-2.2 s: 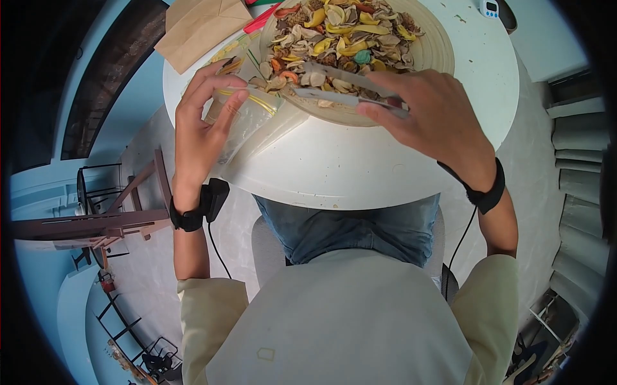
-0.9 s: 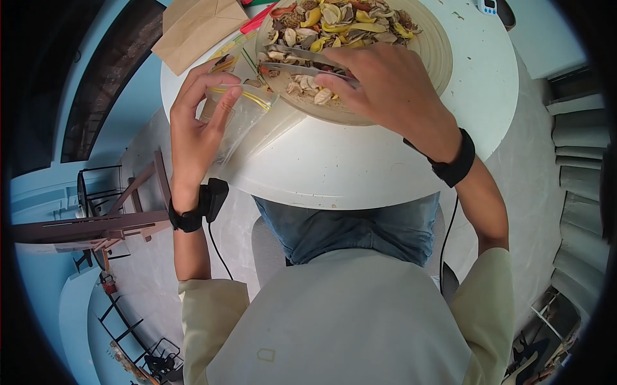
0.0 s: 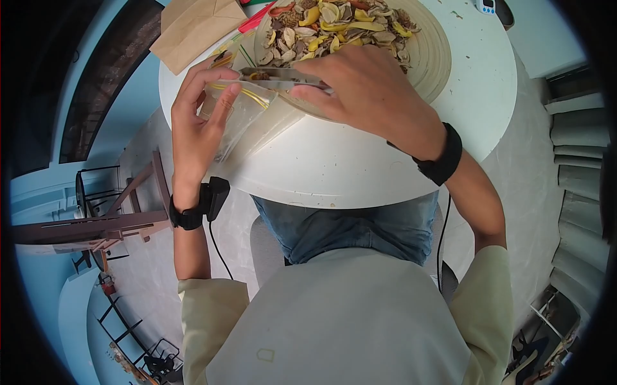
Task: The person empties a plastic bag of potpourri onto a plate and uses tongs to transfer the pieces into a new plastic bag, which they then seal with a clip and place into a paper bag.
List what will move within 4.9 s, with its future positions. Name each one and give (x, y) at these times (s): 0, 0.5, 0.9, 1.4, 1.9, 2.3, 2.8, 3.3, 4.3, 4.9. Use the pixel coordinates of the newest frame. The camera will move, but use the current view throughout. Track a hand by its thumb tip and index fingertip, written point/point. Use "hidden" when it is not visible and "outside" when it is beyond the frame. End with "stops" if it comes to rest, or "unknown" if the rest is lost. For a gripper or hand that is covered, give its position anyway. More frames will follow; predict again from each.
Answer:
metal tongs: (286, 79) (349, 57) (343, 69) (351, 68) (361, 72) (356, 60) (299, 74) (323, 28) (340, 24) (286, 90)
right hand: (300, 95)/(308, 69) (361, 76)/(377, 55) (357, 84)/(371, 60) (366, 81)/(376, 62) (376, 89)/(389, 67) (367, 76)/(381, 53) (305, 87)/(319, 60) (334, 42)/(350, 24) (346, 41)/(364, 19) (305, 104)/(315, 77)

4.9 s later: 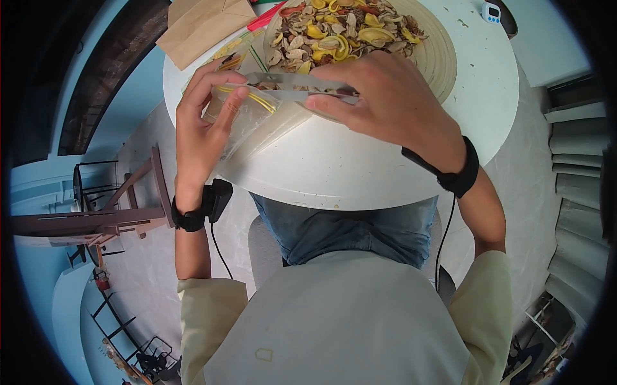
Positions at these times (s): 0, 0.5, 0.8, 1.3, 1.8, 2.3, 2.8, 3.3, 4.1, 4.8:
metal tongs: (297, 88) (377, 18) (373, 24) (305, 86) (353, 40) (322, 74) (392, 38) (370, 43) (375, 51) (367, 54)
right hand: (316, 103)/(327, 77) (376, 37)/(398, 20) (376, 40)/(388, 31) (319, 101)/(330, 78) (358, 56)/(378, 32) (332, 93)/(344, 77) (395, 59)/(414, 45) (377, 60)/(392, 47) (387, 69)/(402, 49) (379, 69)/(393, 48)

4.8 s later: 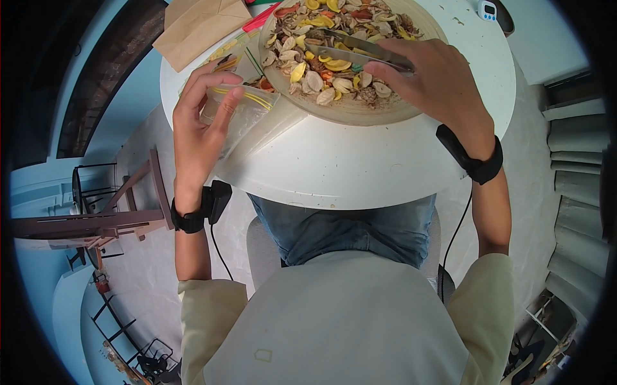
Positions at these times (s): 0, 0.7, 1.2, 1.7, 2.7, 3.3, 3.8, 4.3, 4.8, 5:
metal tongs: (361, 53) (333, 62) (343, 63) (358, 59) (363, 45) (407, 34) (353, 50) (392, 26) (392, 22) (381, 23)
clear zip bag with green and yellow seal: (238, 105) (237, 106) (234, 113) (234, 114) (228, 120) (235, 118) stops
left hand: (241, 92)/(237, 82) (239, 93)/(236, 83) (234, 100)/(231, 90) (235, 102)/(233, 92) (231, 108)/(228, 98) (235, 105)/(232, 93) (239, 105)/(237, 96) stops
right hand: (372, 67)/(386, 46) (347, 80)/(359, 68) (352, 84)/(372, 62) (367, 78)/(384, 59) (373, 70)/(389, 47) (413, 50)/(426, 39) (366, 65)/(379, 46) (396, 42)/(415, 24) (400, 38)/(411, 22) (392, 42)/(406, 22)

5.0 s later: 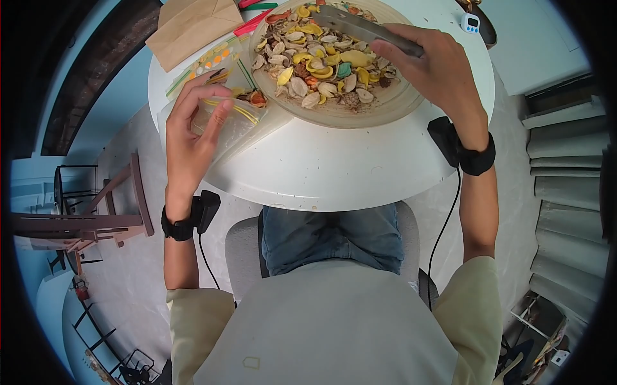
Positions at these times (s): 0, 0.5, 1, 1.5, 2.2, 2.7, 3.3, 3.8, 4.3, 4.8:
metal tongs: (366, 31) (382, 36) (362, 39) (280, 98) (407, 49) (400, 42) (267, 80) (325, 67) (313, 72) (311, 73)
clear zip bag with green and yellow seal: (227, 116) (226, 117) (226, 117) (221, 118) (222, 117) (223, 116) (219, 117) (219, 118) (209, 112) (198, 116)
left hand: (230, 104)/(227, 95) (229, 105)/(227, 98) (229, 106)/(227, 98) (222, 104)/(218, 98) (222, 106)/(218, 100) (223, 106)/(219, 100) (219, 104)/(215, 98) (212, 103)/(209, 96) (171, 96)/(164, 85) (155, 95)/(145, 89)
right hand: (375, 48)/(390, 30) (395, 49)/(406, 32) (371, 55)/(381, 39) (296, 112)/(304, 94) (408, 63)/(425, 51) (407, 56)/(414, 48) (283, 92)/(296, 77) (332, 88)/(353, 61) (320, 95)/(339, 69) (320, 96)/(341, 76)

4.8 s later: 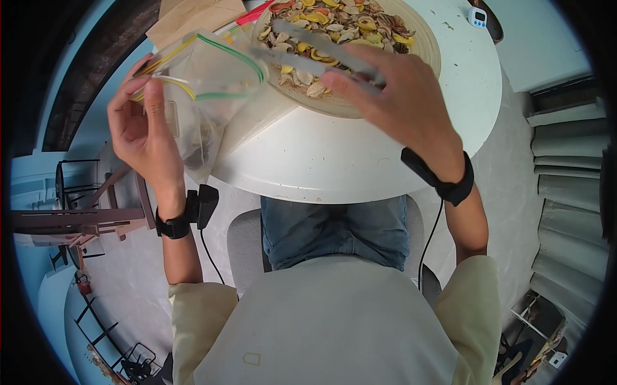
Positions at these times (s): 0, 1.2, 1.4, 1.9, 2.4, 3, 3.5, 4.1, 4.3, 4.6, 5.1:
metal tongs: (320, 59) (404, 66) (392, 52) (357, 39) (388, 75) (375, 69) (329, 49) (363, 57) (358, 61) (370, 58) (362, 68)
clear zip bag with green and yellow seal: (201, 102) (222, 89) (224, 92) (223, 93) (200, 93) (202, 99) (225, 90) stops
pale yellow potpourri slice: hidden (361, 43) (335, 25) hidden hidden hidden hidden hidden hidden hidden hidden
left hand: (156, 81)/(145, 75) (211, 75)/(206, 65) (213, 75)/(209, 65) (211, 79)/(206, 70) (144, 75)/(137, 68) (155, 76)/(151, 67) (218, 78)/(214, 68) (210, 81)/(206, 71) (211, 81)/(207, 70) stops
right hand: (330, 82)/(350, 63) (415, 87)/(426, 69) (401, 70)/(409, 54) (367, 64)/(378, 48) (402, 95)/(413, 74) (384, 87)/(395, 69) (344, 65)/(355, 49) (369, 77)/(385, 59) (365, 79)/(381, 60) (376, 76)/(393, 59) (371, 85)/(387, 69)

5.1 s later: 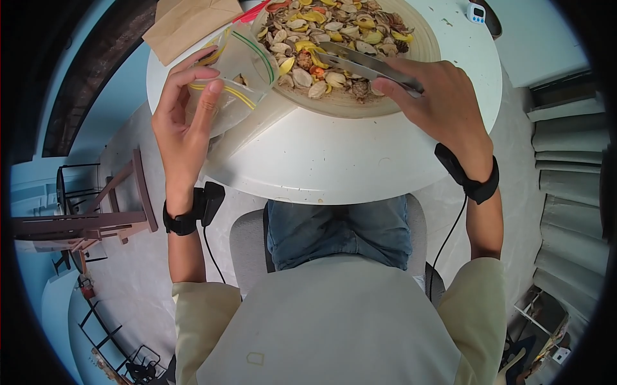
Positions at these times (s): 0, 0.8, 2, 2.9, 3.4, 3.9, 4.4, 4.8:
metal tongs: (370, 68) (366, 66) (430, 66) (404, 52) (281, 63) (394, 36) (396, 53) (396, 50)
right hand: (380, 85)/(394, 70) (377, 85)/(392, 66) (437, 83)/(449, 74) (412, 66)/(423, 59) (291, 77)/(321, 62) (400, 56)/(412, 47) (399, 63)/(417, 51) (401, 59)/(411, 52)

